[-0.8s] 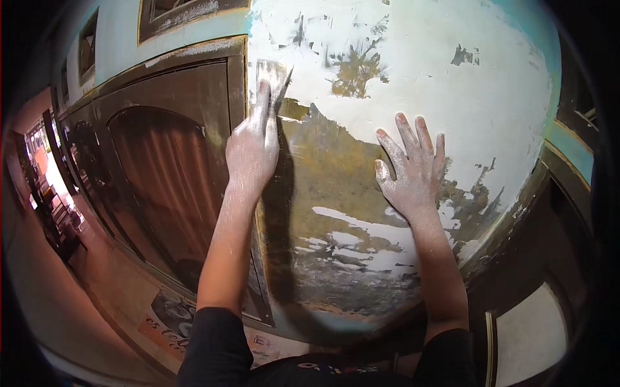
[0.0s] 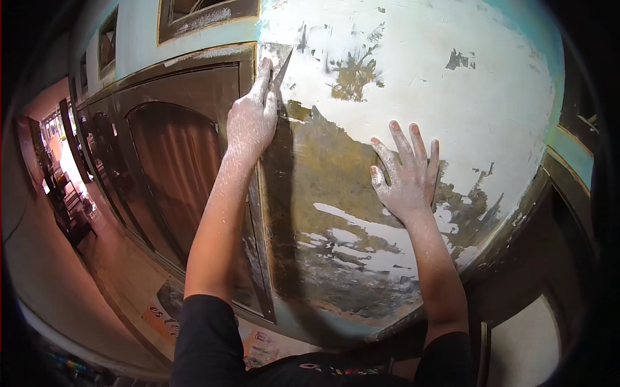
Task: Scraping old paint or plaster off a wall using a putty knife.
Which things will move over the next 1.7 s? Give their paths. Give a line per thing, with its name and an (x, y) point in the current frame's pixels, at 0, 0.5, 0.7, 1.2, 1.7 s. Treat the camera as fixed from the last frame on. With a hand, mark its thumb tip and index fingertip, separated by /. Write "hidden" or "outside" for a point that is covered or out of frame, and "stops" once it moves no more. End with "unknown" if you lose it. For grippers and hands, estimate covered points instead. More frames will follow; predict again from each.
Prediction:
metal putty knife: (271, 66) (272, 34) (269, 36) outside (274, 120)
left hand: (272, 97)/(266, 65) (272, 58)/(264, 30) (269, 61)/(262, 35) (269, 13)/outside (276, 147)/(270, 117)
right hand: (378, 168)/(376, 142) (450, 75)/(448, 44) unknown

